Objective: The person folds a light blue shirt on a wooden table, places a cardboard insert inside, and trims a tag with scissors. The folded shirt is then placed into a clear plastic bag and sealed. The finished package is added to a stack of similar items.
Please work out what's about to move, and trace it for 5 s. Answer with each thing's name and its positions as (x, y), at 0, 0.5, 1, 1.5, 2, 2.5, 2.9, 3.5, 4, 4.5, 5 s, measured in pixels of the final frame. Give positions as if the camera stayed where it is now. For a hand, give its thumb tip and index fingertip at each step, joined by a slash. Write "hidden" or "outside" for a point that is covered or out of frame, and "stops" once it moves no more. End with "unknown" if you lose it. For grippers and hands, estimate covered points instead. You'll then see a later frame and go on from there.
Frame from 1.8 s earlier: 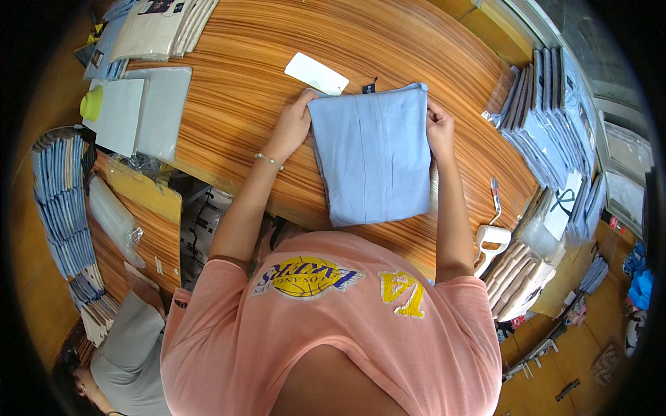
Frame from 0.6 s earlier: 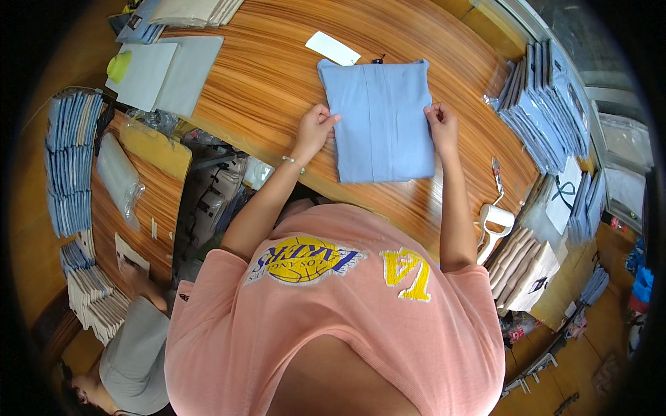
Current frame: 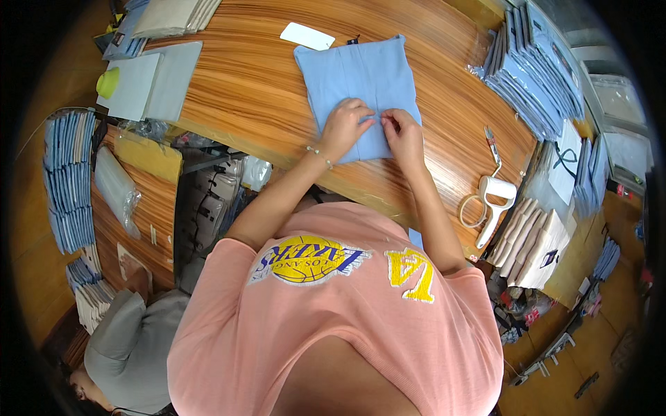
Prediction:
red-handled thread snips: (493, 148) (493, 148) (477, 129) (390, 123) (390, 123) (390, 120) (391, 121) (387, 121) (400, 119) (393, 131) (378, 131)
left hand: (372, 122)/(372, 112) (369, 114)/(367, 112) (378, 142)/(377, 103) unknown
right hand: (385, 120)/(385, 115) (390, 119)/(391, 114) (473, 130)/(479, 128) (395, 126)/(395, 119) (394, 127)/(394, 119) (393, 126)/(393, 118) (395, 126)/(395, 117) (393, 126)/(393, 118) (405, 119)/(404, 117) (389, 138)/(398, 128) (376, 137)/(385, 133)

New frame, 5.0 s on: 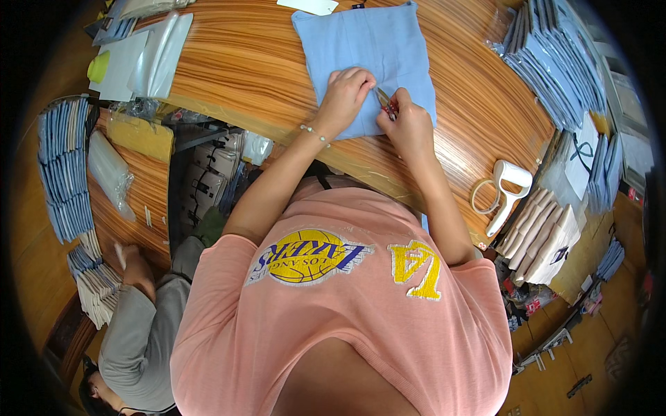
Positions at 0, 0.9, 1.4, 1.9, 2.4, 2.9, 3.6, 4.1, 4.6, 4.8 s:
red-handled thread snips: (387, 103) (386, 101) (385, 99) (385, 99) (386, 99) (395, 99) (389, 101) (387, 101) (387, 102) (407, 95)
left hand: (371, 84)/(371, 83) (374, 85)/(371, 84) (371, 82)/(370, 83) (373, 81)/(369, 82) (373, 92)/(370, 88) (374, 93)/(371, 88) (372, 92)/(370, 87) (371, 91)/(367, 88) (370, 92)/(367, 88) (365, 104)/(362, 99)

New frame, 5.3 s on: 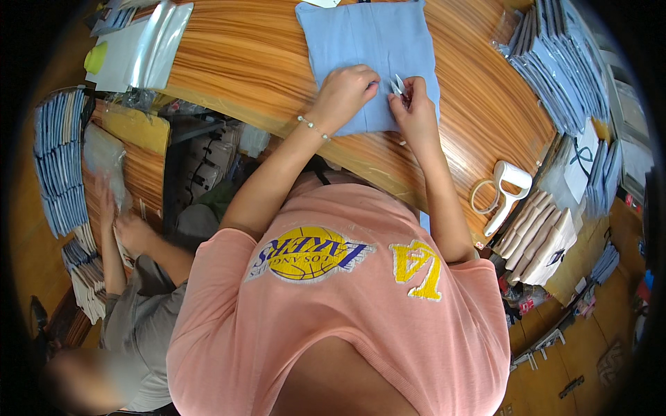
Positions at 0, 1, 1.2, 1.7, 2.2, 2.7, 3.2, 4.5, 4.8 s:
red-handled thread snips: (402, 92) (397, 98) (390, 95) (387, 92) (503, 103) (510, 112) stops
left hand: (376, 87)/(375, 81) (378, 85)/(376, 84) (376, 85)/(374, 84) (376, 86)/(374, 85) (326, 133)/(325, 127) (326, 162)/(312, 164) (352, 147)/(358, 108) (390, 60)/(387, 53) (390, 53)/(385, 51)
right hand: (391, 95)/(404, 86) (392, 103)/(401, 91) (391, 105)/(396, 93) (390, 101)/(394, 93) (500, 100)/(511, 99) (434, 69)/(434, 64) (389, 80)/(391, 65) (444, 73)/(449, 68) (396, 85)/(402, 74)

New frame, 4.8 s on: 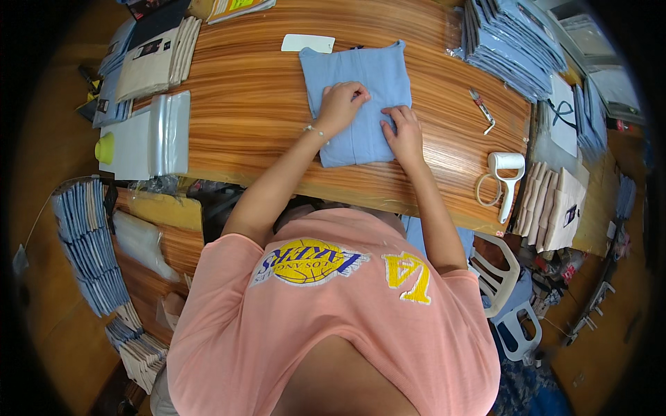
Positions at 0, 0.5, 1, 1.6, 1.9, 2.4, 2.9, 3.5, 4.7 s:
folded light blue shirt: (359, 104) (359, 104) (361, 104) (372, 74) (358, 125) (353, 141) stops
left hand: (369, 97)/(365, 97) (363, 82)/(363, 88) (308, 71)/(297, 70) (314, 43)/(312, 30) (289, 161)/(295, 157) (301, 177)/(296, 175) (304, 186)/(303, 186) (303, 188)/(302, 182) (338, 206)/(360, 207)
right hand: (384, 123)/(385, 112) (463, 95)/(479, 91) (399, 57)/(416, 61) (437, 46)/(437, 39) (411, 178)/(407, 171) (391, 192)/(393, 191) (384, 199)/(385, 201) (384, 196)/(389, 190) (388, 115)/(383, 101)

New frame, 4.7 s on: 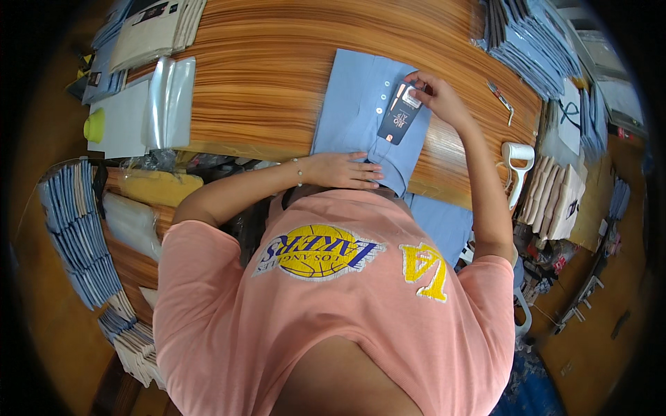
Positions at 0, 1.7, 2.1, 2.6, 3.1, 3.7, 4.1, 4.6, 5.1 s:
clear plastic bag: hidden (352, 43) (394, 39) (399, 28) (386, 17) (396, 34) (391, 30) (388, 62) (378, 85)
left hand: (354, 185)/(376, 186) (291, 30)/(342, 41) (357, 45)/(360, 49) (344, 32)/(346, 34) (343, 58)/(342, 51) (341, 69)/(347, 56) (338, 69)/(344, 60) (327, 108)/(335, 96) (318, 135)/(326, 115)
right hand: (412, 95)/(407, 81) (382, 45)/(378, 47) (435, 74)/(426, 72) (442, 64)/(438, 65) (424, 73)/(424, 76) (429, 96)/(428, 92) (435, 89)/(431, 85) (420, 131)/(414, 116) (411, 159)/(403, 145)

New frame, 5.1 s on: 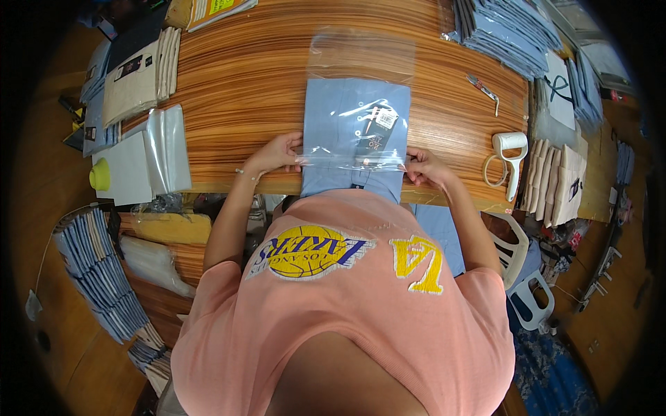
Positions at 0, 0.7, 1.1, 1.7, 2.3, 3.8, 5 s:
folded light blue shirt: (355, 137) (355, 137) (354, 138) (361, 76) (363, 86) (361, 58) (357, 57)
clear plastic bag: (358, 101) (354, 138) (354, 139) (360, 85) (362, 94) (355, 72) (353, 74)
left hand: (308, 160)/(314, 138) (309, 188)/(305, 187) (307, 186)/(301, 185) (307, 138)/(307, 115) (369, 158)/(379, 105) (358, 145)/(357, 119) (350, 156)/(340, 137)
right hand: (402, 168)/(393, 155) (392, 199)/(393, 200) (391, 197)/(395, 199) (396, 146)/(401, 145) (388, 135)/(386, 124) (363, 114)/(356, 98) (355, 113)/(347, 94)

